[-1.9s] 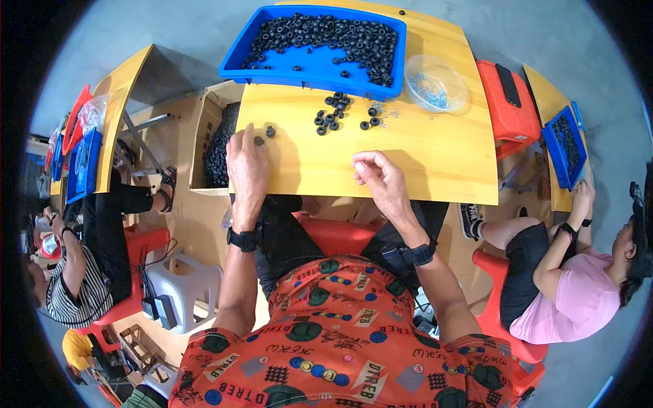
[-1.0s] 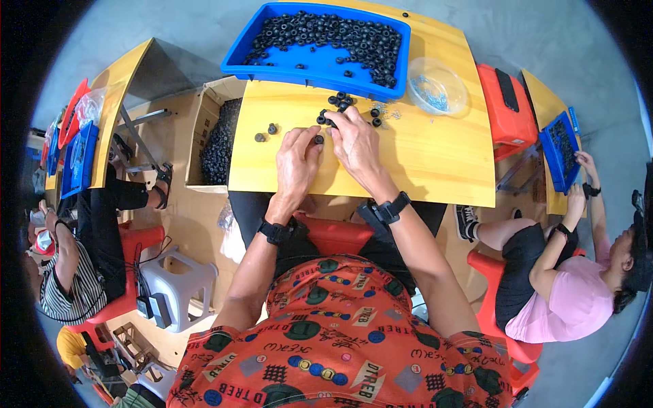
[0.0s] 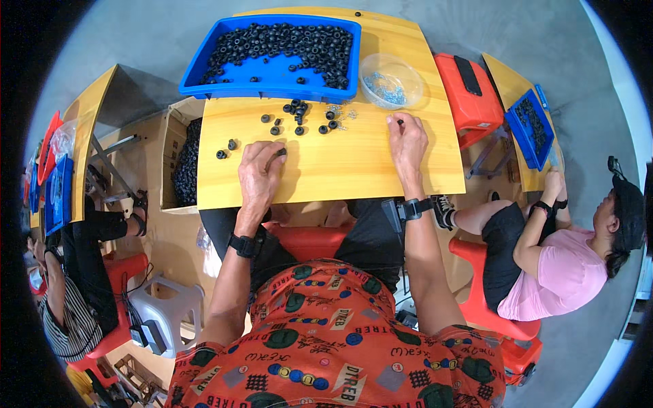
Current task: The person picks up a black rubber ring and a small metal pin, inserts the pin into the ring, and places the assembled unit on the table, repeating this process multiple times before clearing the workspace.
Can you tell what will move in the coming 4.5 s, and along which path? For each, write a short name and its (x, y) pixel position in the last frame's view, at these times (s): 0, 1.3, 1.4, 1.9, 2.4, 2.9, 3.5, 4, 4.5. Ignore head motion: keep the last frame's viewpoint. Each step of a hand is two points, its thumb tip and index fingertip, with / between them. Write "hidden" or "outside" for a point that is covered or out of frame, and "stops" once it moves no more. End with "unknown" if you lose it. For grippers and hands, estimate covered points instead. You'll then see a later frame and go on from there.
black rubber ring: (282, 152) (280, 148) (279, 147) (291, 148) (292, 159) (291, 160) (294, 167) (297, 168) (294, 162)
small black rubber ring: (399, 122) (361, 125) (362, 125) (349, 131) (324, 157) (323, 158) (316, 161) stops
small metal pin: hidden hidden hidden (331, 131) (304, 159) (300, 159) (299, 166) (297, 167) (294, 162)
left hand: (278, 161)/(279, 149) (278, 159)/(278, 147) (278, 159)/(277, 147) (290, 158)/(287, 144) (294, 171)/(290, 156) stops
right hand: (389, 124)/(394, 120) (350, 128)/(353, 126) (351, 128)/(354, 126) (334, 136)/(337, 135) (308, 163)/(309, 164) (306, 164)/(307, 165) (300, 168)/(305, 167) (304, 169)/(304, 159) (316, 167)/(308, 157)

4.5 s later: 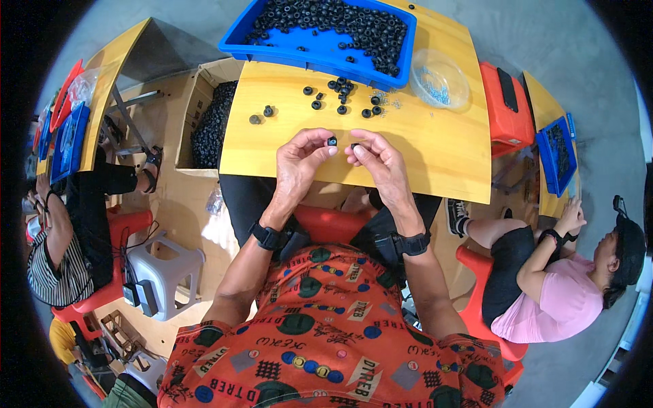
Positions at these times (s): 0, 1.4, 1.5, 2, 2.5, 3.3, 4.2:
black rubber ring: (332, 142) (339, 145) (339, 145) (341, 150) (340, 156) (338, 165) (261, 116)
small black rubber ring: (354, 146) (348, 146) (347, 147) (344, 149) (342, 155) (340, 165) hidden
left hand: (331, 153)/(328, 137) (337, 158)/(338, 142) (338, 158)/(339, 141) (338, 160)/(340, 146) (334, 163)/(343, 150) (339, 175)/(343, 158) (258, 128)/(259, 112)
right hand: (355, 150)/(347, 139) (350, 149)/(349, 147) (349, 149)/(348, 147) (348, 150)/(346, 149) (347, 153)/(344, 143) (342, 166)/(345, 150) (382, 153)/(385, 147)

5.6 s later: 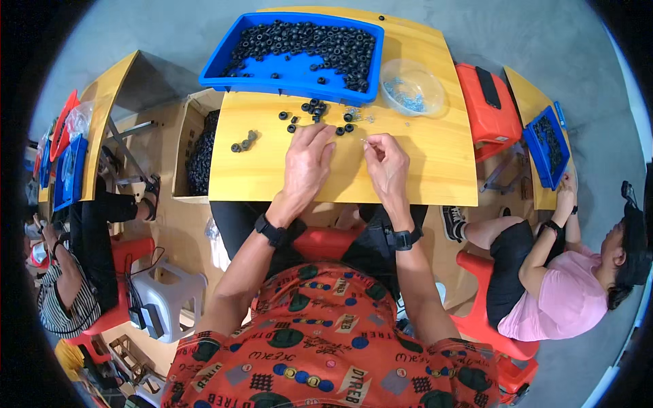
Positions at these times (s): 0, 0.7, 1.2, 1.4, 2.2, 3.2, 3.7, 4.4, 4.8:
black rubber ring: (340, 131) (330, 152) (322, 158) (320, 160) (316, 172) (293, 154) (289, 154) (292, 152) (313, 154)
small metal pin: (363, 141) (340, 151) (331, 159) (328, 160) (318, 172) (294, 154) (290, 154) (293, 152) (314, 154)
small black rubber ring: hidden hidden hidden hidden hidden hidden hidden (330, 135) (330, 153)
left hand: (328, 148)/(330, 132) (324, 163)/(326, 148) (315, 166)/(318, 149) (316, 169)/(317, 151) (314, 184)/(316, 168) (295, 164)/(294, 151) (293, 162)/(290, 150) (293, 161)/(291, 147) (313, 166)/(311, 149)
right hand: (367, 149)/(368, 144) (344, 161)/(345, 154) (336, 169)/(335, 163) (336, 170)/(334, 163) (329, 171)/(333, 173) (355, 135)/(355, 132) (317, 124)/(320, 121) (336, 136)/(329, 131) (334, 160)/(330, 149)

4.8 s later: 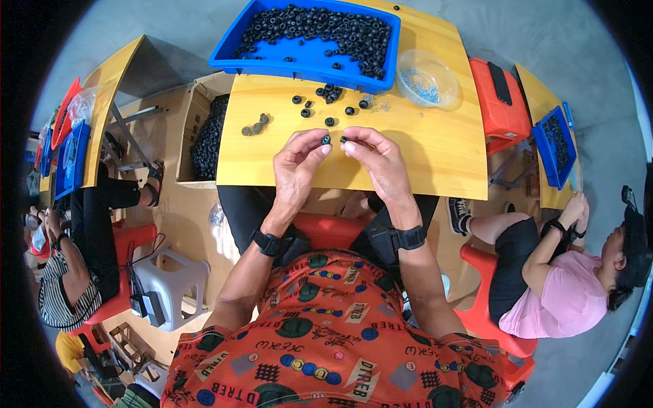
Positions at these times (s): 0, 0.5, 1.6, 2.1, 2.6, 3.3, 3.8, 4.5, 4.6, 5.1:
black rubber ring: (326, 140) (328, 142) (326, 150) (327, 153) (326, 158) (326, 164) (330, 166) (336, 174) (334, 175) (255, 135)
small black rubber ring: (344, 140) hidden (337, 150) (334, 153) (331, 157) (330, 163) (335, 166) hidden hidden hidden
left hand: (325, 152)/(324, 135) (327, 154)/(326, 137) (326, 162)/(326, 146) (326, 163)/(329, 147) (319, 166)/(326, 152) (323, 173)/(327, 154) (327, 173)/(328, 154) (333, 183)/(336, 166) (331, 183)/(334, 166) (255, 146)/(251, 132)
right hand: (347, 147)/(343, 135) (353, 142)/(346, 142) (343, 150)/(338, 151) (338, 152)/(334, 154) (336, 154)/(331, 161) (336, 159)/(329, 149) (342, 162)/(334, 153) (349, 170)/(338, 159) (347, 171)/(338, 160) (342, 161)/(326, 159)

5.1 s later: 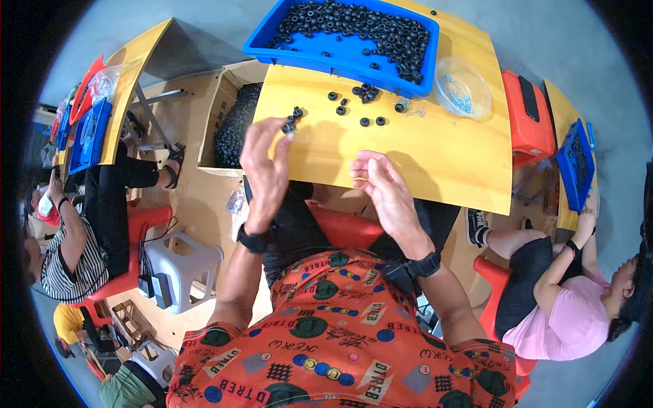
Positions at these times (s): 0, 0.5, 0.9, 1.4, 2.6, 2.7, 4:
black rubber ring: (288, 128) (283, 109) stops
black rubber ring: (341, 110) (341, 110) (341, 110) (340, 124) (353, 137) (354, 138) (348, 150)
small metal pin: hidden hidden hidden hidden (369, 141) (368, 141) (350, 151)
left hand: (285, 139)/(282, 124) (281, 116)/(276, 104) (334, 118)/(331, 103) (336, 134)/(336, 120) (351, 148)/(349, 131) (352, 149)/(349, 133) (347, 160)/(349, 147)
right hand: (373, 162)/(357, 158) (387, 166)/(376, 168) (388, 159)/(383, 157) (416, 135)/(417, 132) (371, 147)/(368, 142) (371, 148)/(368, 142) (351, 146)/(352, 151)

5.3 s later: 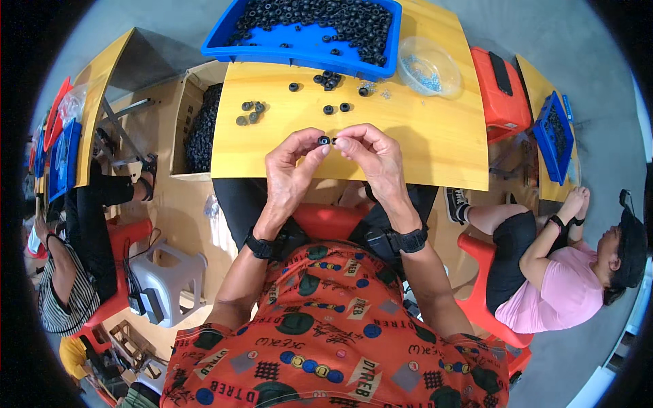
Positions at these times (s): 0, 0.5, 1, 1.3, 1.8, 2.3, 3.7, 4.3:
black rubber ring: (323, 141) (326, 143) (326, 145) (329, 149) (330, 156) (327, 165) (248, 110) hidden
small black rubber ring: (336, 141) (333, 144) (330, 145) (333, 149) (333, 156) (330, 165) hidden hidden
left hand: (322, 151)/(320, 136) (324, 156)/(324, 138) (327, 159)/(328, 139) (329, 163)/(332, 143) (327, 164)/(334, 149) (328, 175)/(336, 162) (255, 112)/(247, 100) (198, 114)/(195, 100)
right hand: (336, 144)/(335, 140) (337, 145)/(332, 141) (334, 145)/(333, 142) (337, 146)/(335, 143) (340, 152)/(332, 142) (335, 163)/(325, 141) (364, 145)/(362, 134) (358, 148)/(356, 143)

